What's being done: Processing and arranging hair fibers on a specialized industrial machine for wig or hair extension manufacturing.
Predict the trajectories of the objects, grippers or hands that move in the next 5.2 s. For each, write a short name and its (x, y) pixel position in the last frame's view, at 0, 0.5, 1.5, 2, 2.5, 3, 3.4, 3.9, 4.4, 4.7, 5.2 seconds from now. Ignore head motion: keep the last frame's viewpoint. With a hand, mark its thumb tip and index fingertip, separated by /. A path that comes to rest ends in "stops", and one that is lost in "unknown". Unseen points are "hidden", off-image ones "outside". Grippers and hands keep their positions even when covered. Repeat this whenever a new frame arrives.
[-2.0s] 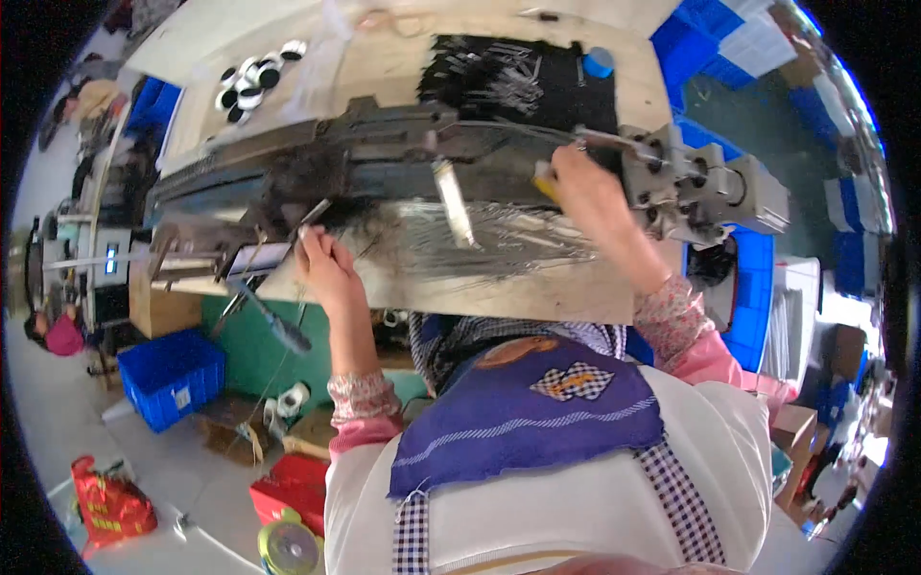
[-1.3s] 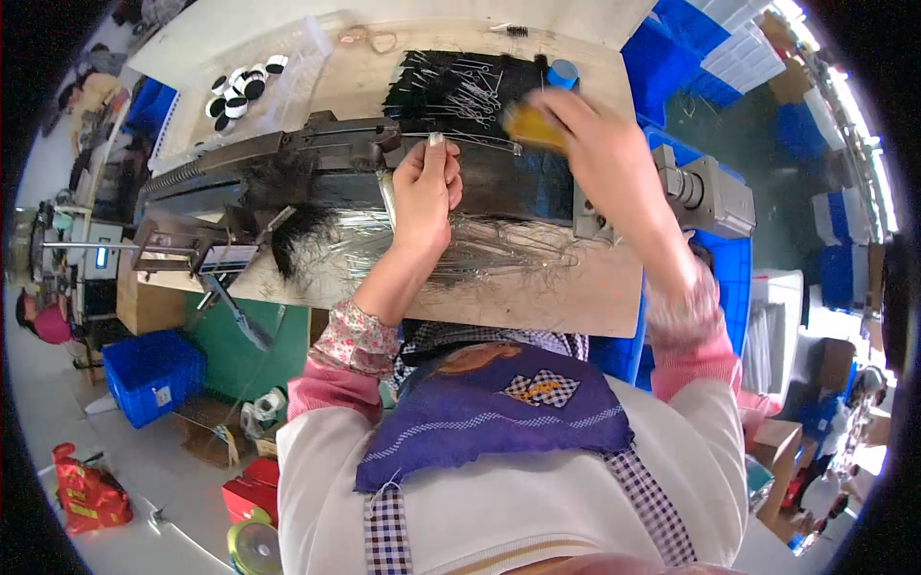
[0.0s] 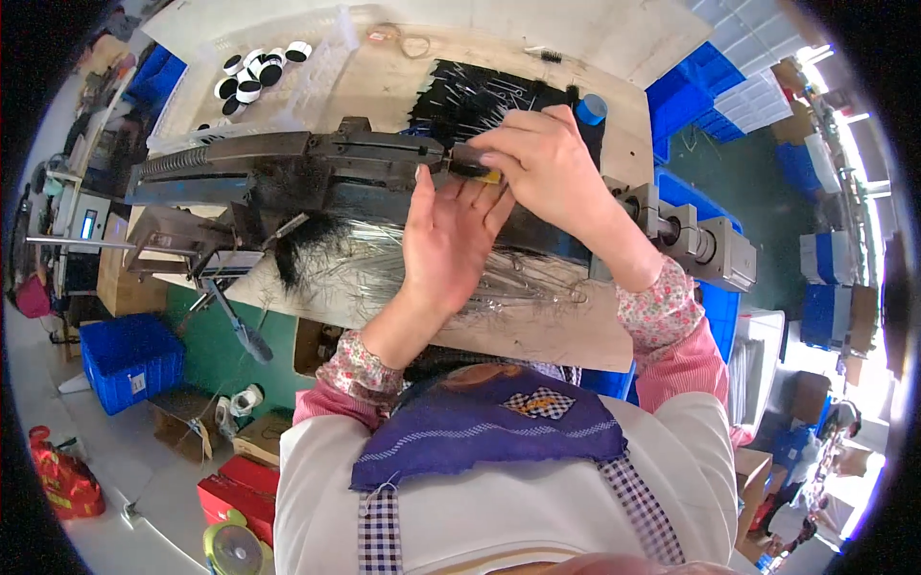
yellow bristle holder: (479, 168) (478, 164) (521, 208) (545, 223) stops
silver clamp lever: (450, 238) (450, 238) (450, 238) (450, 238) (450, 238) (450, 238) (354, 196) (338, 213) (338, 213) (353, 210) (430, 228)
small flat metal plate: (469, 155) (488, 147) (566, 312) (584, 312) (658, 302) (582, 244) (511, 199) (491, 176) (471, 154) (461, 153) (449, 155)
looped metal wire: hidden hidden hidden (543, 300) (591, 292) (565, 254) (544, 225) (518, 192) (440, 146) (433, 149) (476, 155)
left hand: (414, 167)/(485, 167) (417, 152)/(486, 150) (493, 202)/(506, 198) (260, 304)/(232, 279) (344, 295)/(288, 259) (440, 250)/(454, 264) (289, 212)/(308, 208) (531, 199)/(526, 201) (397, 215)/(436, 227) (323, 165)/(382, 178) (450, 227)/(438, 217)
right hand: (498, 159)/(490, 151) (502, 153)/(489, 142) (562, 312)/(561, 294) (578, 314)/(583, 299) (628, 289)/(639, 279) (583, 177)/(572, 158) (544, 204)/(533, 190) (547, 184)/(549, 165) (455, 165)/(456, 144) (455, 162)/(454, 149) (449, 165)/(448, 153)

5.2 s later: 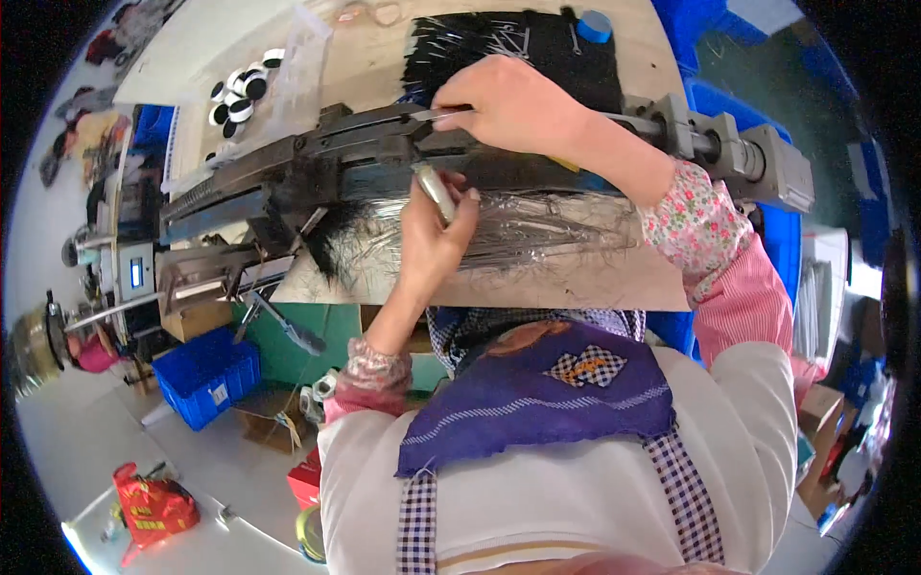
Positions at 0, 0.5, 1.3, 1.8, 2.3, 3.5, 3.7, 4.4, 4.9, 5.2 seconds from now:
yellow bristle holder: (566, 164) (561, 141) (597, 109) (499, 108) (462, 110) (480, 113) (461, 113) (517, 134) (519, 157) (519, 157)
silver clamp lever: (436, 193) (447, 212) stops
small flat metal plate: (443, 111) hidden hidden (502, 56) (472, 120) (476, 94) (475, 106) (593, 202) (636, 248) (636, 249)
tuft of black fibers: hidden (301, 215) (479, 108) (476, 99) hidden (473, 113) (454, 114) hidden hidden hidden
looped metal wire: (487, 105) (545, 106) stops
left hand: (466, 184)/(453, 176) (302, 222)/(327, 221) (486, 113)/(503, 127) (470, 112)/(503, 125) (405, 125)/(488, 95) (402, 133)/(480, 113) (396, 134)/(461, 126) (511, 156)/(521, 149) (269, 257)/(246, 290) (291, 239)/(240, 293)
right hand: (445, 121)/(443, 109) (576, 132)/(571, 118) (628, 103)/(602, 80) (499, 88)/(483, 84) (510, 127)/(463, 103) (502, 85)/(485, 71) (514, 118)/(505, 94) (616, 253)/(610, 229) (631, 255)/(630, 240) (630, 253)/(633, 243)

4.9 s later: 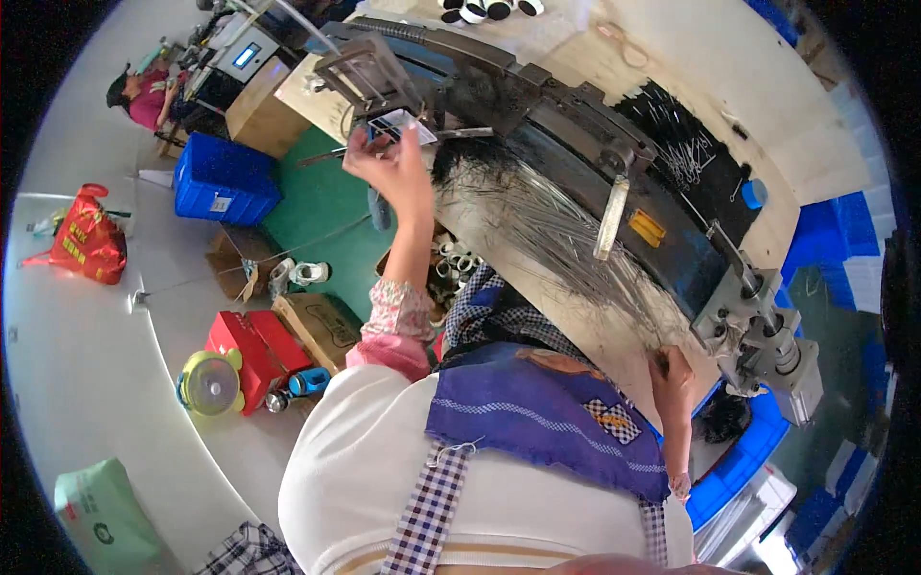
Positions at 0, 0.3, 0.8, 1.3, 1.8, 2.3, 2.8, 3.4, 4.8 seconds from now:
silver clamp lever: (612, 217) (612, 217) (612, 217) (612, 217) (612, 217) (612, 217) (612, 217) (625, 160) (578, 154)
small flat metal plate: (661, 362) (660, 363) (660, 360) (657, 363) (678, 366) (794, 428) (672, 327) (676, 213) (642, 161)
blue-handled cutter lever: (378, 210) (378, 210) (378, 210) (353, 207) (334, 206) (319, 205) (383, 203) stops
looped metal wire: hidden hidden hidden hidden hidden hidden (641, 295) hidden (632, 152)
left hand: (416, 126)/(368, 131) (438, 132)/(360, 129) (413, 144)/(361, 144) (365, 135)/(407, 121) (418, 186)/(377, 161) (342, 201)/(302, 185) (615, 333)/(621, 309) (609, 165)/(612, 187) (593, 131)/(622, 165)
right hand: (653, 364)/(661, 353) (653, 362)/(662, 356) (652, 358)/(661, 353) (647, 364)/(658, 360) (668, 355)/(675, 356) (786, 406)/(780, 401) (666, 300)/(672, 281) (697, 228)/(693, 208) (651, 172)/(649, 162)

